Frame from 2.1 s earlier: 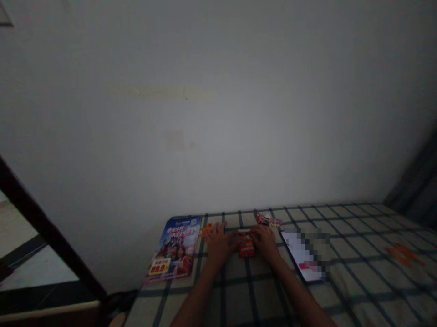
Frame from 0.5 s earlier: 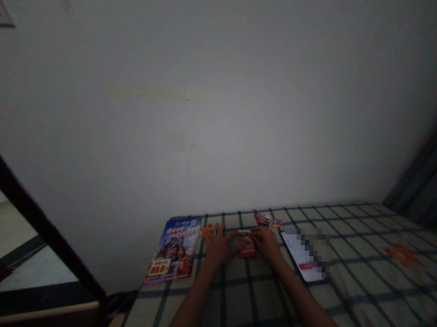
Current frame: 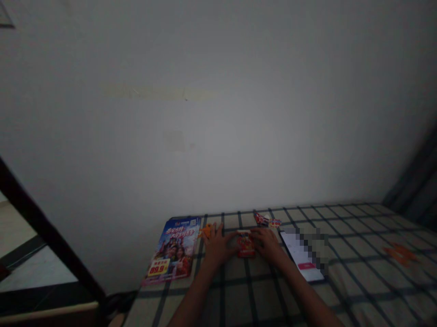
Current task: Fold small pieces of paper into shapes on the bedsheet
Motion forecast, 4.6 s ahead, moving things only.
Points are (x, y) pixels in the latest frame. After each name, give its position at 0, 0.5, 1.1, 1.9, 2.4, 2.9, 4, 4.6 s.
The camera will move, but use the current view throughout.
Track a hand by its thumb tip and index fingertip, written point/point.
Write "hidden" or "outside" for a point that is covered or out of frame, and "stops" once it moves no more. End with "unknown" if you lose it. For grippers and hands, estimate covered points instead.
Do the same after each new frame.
right hand: (254, 244)/(248, 236) (257, 254)/(248, 236) (258, 261)/(250, 240) (257, 244)/(253, 242) (254, 241)/(251, 234) (256, 240)/(252, 235) (256, 261)/(252, 239) (259, 268)/(252, 239)

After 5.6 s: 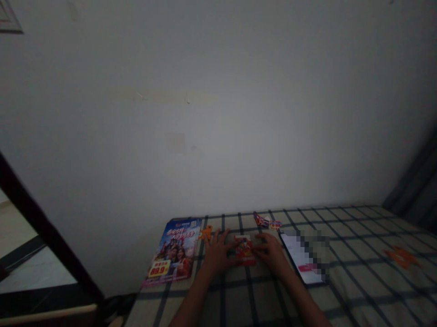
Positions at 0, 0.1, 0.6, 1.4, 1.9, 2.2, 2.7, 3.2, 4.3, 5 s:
right hand: (254, 250)/(252, 249) (254, 247)/(252, 246) (253, 239)/(251, 237) (253, 242)/(250, 238) (253, 248)/(250, 241) (256, 257)/(251, 245) (256, 263)/(253, 248) (259, 258)/(256, 253) (251, 238)/(250, 238) (252, 233)/(250, 233)

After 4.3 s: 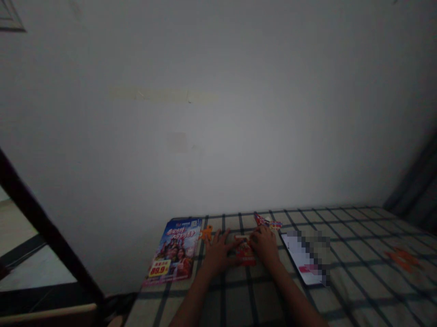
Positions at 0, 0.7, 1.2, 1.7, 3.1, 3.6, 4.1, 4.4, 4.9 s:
small red and white folded paper: (246, 251) (246, 251) (246, 252) (246, 252) (245, 250) (246, 251) (241, 247) (239, 241) (238, 244)
right hand: (251, 239)/(250, 238) (252, 233)/(251, 233) (254, 241)/(253, 242) (257, 256)/(256, 258) (254, 244)/(252, 245) (253, 233)/(251, 234) (251, 238)/(250, 238) (252, 243)/(254, 246) (250, 251)/(249, 251)

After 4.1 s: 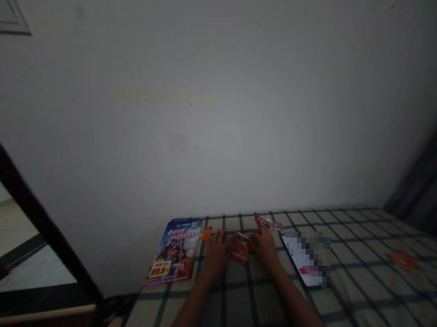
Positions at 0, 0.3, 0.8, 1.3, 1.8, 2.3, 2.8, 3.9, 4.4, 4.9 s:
small red and white folded paper: (241, 248) (239, 242) (238, 245) (238, 244) (239, 244) (241, 245) (242, 245) (241, 244) (241, 237) (240, 238)
left hand: (233, 247)/(236, 234) (238, 250)/(237, 241) (236, 251)/(233, 240) (238, 250)/(236, 238) (239, 248)/(237, 239) (241, 250)/(246, 242) (242, 252)/(246, 241) (239, 251)/(245, 241) (239, 252)/(239, 242) (237, 249)/(237, 242)
right hand: (252, 239)/(251, 239) (252, 244)/(254, 247) (251, 252)/(249, 252) (249, 256)/(249, 257) (248, 257)/(249, 258) (249, 256)/(250, 258) (249, 252)/(249, 254) (255, 245)/(249, 240) (253, 247)/(252, 248) (251, 249)/(249, 248)

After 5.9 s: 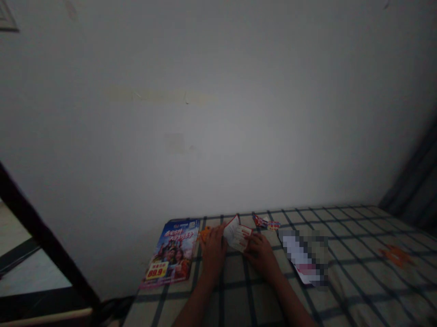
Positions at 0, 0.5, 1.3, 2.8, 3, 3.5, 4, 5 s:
left hand: (223, 240)/(226, 226) (229, 245)/(231, 237) (234, 249)/(236, 244) (240, 252)/(239, 246) stops
right hand: (247, 254)/(245, 253) (248, 254)/(245, 247) (249, 248)/(246, 244) (248, 248)/(242, 244) stops

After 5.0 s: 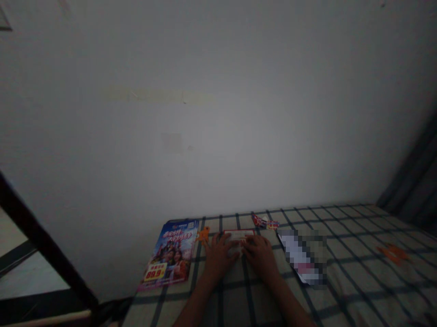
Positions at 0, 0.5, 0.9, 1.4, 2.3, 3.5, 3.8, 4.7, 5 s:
left hand: (239, 254)/(238, 243) (238, 254)/(238, 242) (239, 254)/(238, 242) (238, 252)/(238, 242) (235, 245)/(240, 238) (237, 246)/(240, 239) (242, 252)/(240, 239) stops
right hand: (246, 249)/(241, 244) (246, 249)/(240, 244) (246, 248)/(240, 244) (246, 249)/(240, 244) (245, 245)/(242, 245) (248, 249)/(243, 243) (249, 249)/(243, 244) (248, 252)/(244, 251) (250, 249)/(248, 250)

